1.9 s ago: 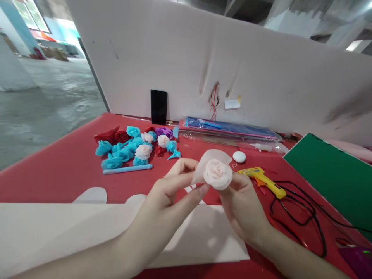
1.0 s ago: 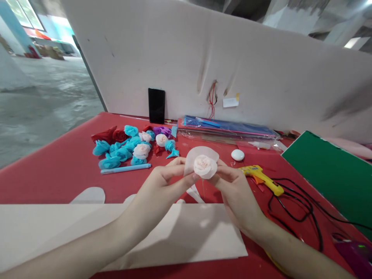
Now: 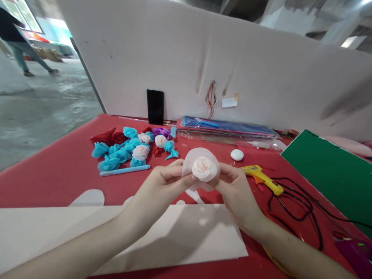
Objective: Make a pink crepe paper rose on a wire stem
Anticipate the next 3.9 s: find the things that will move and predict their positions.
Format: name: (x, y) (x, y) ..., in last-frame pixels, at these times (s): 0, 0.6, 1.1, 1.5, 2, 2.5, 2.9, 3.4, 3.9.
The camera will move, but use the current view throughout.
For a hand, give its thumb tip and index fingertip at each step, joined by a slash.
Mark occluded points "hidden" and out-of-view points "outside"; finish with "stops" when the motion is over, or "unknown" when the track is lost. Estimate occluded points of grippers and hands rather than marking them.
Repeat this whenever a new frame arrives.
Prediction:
pink crepe paper rose on wire stem: (203, 168) (205, 165) (206, 164) (203, 170) (198, 165) (200, 167) (203, 169) (205, 175) (199, 181)
left hand: (199, 175)/(207, 183) (197, 178)/(208, 181) (203, 179)/(211, 173) (205, 185)/(208, 179) (198, 175)/(200, 169) (202, 179)/(206, 177) (204, 182)/(209, 177) (194, 181)/(199, 159) (194, 182)/(188, 189)
right hand: (200, 176)/(200, 174) (201, 173)/(198, 168) (202, 174)/(197, 173) (203, 182)/(199, 184) (199, 189)/(193, 179) (197, 184)/(194, 173) (200, 183)/(192, 181) (207, 188)/(201, 194) (200, 195)/(193, 200)

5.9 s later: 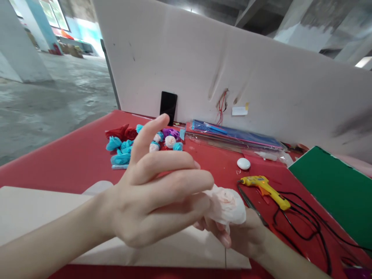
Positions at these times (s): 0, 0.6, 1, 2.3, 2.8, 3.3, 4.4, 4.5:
pink crepe paper rose on wire stem: (226, 205) (236, 222) (240, 243) (217, 241) (217, 221) (213, 219) (202, 216) (200, 216)
left hand: (191, 190)/(187, 204) (212, 174)/(216, 193) (233, 209)/(233, 222) unknown
right hand: (227, 214)/(223, 234) (220, 229)/(224, 235) (230, 219)/(229, 231) (244, 224)/(229, 233) (233, 219)/(227, 233) (226, 219)/(220, 229) (219, 221)/(221, 238) (220, 222)/(222, 240)

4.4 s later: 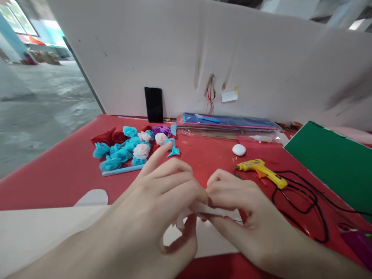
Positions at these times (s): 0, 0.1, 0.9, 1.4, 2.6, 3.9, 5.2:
pink crepe paper rose on wire stem: (189, 212) (187, 212) (188, 208) (199, 210) (189, 207) (196, 210) (184, 225)
left hand: (177, 212)/(196, 223) (177, 210)/(195, 220) (177, 208)/(190, 217) (182, 207)/(197, 220) (174, 204)/(191, 210) (188, 202)/(207, 213) (181, 200)/(198, 208)
right hand: (209, 213)/(210, 231) (210, 214)/(211, 232) (206, 211)/(222, 231) (196, 207)/(211, 228) (203, 211)/(208, 228) (212, 207)/(209, 230) (202, 222)/(198, 232)

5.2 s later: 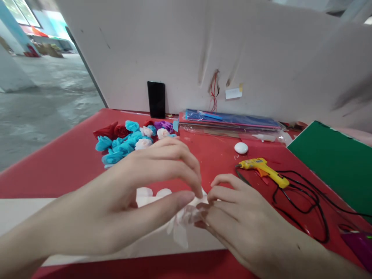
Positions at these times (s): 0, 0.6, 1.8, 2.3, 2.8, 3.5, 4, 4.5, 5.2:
pink crepe paper rose on wire stem: (186, 219) (185, 258) (204, 191) (208, 185) (209, 188) (199, 204) (195, 212) (197, 210) (191, 200)
left hand: (184, 194)/(201, 203) (174, 216)/(193, 248) (177, 153)/(190, 162) unknown
right hand: (203, 217)/(199, 226) (197, 245)/(192, 257) (209, 200)/(205, 227) (198, 194)/(189, 216) (203, 198)/(194, 224) (204, 206)/(209, 231) (210, 206)/(211, 230) (220, 202)/(212, 214) (206, 201)/(201, 188)

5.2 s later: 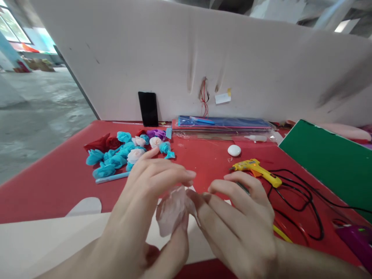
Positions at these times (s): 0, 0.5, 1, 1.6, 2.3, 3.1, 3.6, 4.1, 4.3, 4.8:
pink crepe paper rose on wire stem: (174, 211) (183, 194) (180, 191) (174, 199) (167, 221) (172, 216) (168, 216) (167, 204) (168, 201) (173, 204)
right hand: (191, 210)/(187, 197) (195, 199)/(191, 191) (193, 203)/(189, 197) (194, 201)/(189, 192) (192, 211)/(191, 227) (202, 210)/(200, 236) (189, 217)/(195, 230) (193, 209)/(184, 201) (196, 204)/(188, 204) (198, 203)/(198, 229)

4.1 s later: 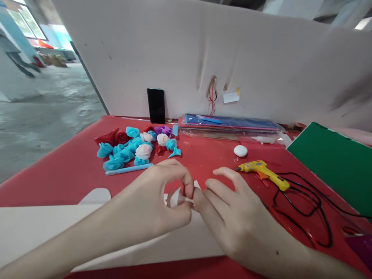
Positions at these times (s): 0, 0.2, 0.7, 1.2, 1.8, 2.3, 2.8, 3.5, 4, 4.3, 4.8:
pink crepe paper rose on wire stem: (177, 198) (178, 196) (184, 199) (181, 202) (179, 191) (184, 189) (172, 223) (210, 194) (213, 181) (213, 180) (213, 186)
left hand: (179, 200)/(187, 201) (181, 194)/(188, 197) (187, 197)/(196, 203) (184, 201)/(191, 205) (188, 186)/(186, 192) (187, 165)/(188, 188) (186, 204)/(179, 216) (187, 161)/(199, 181) (194, 165)/(209, 177) (193, 164)/(207, 172) (184, 164)/(199, 161)
right hand: (202, 205)/(193, 197) (204, 201)/(196, 200) (208, 200)/(207, 225) (200, 211)/(206, 228) (201, 201)/(194, 204) (208, 192)/(197, 207) (203, 216)/(197, 224) (211, 188)/(198, 191) unknown

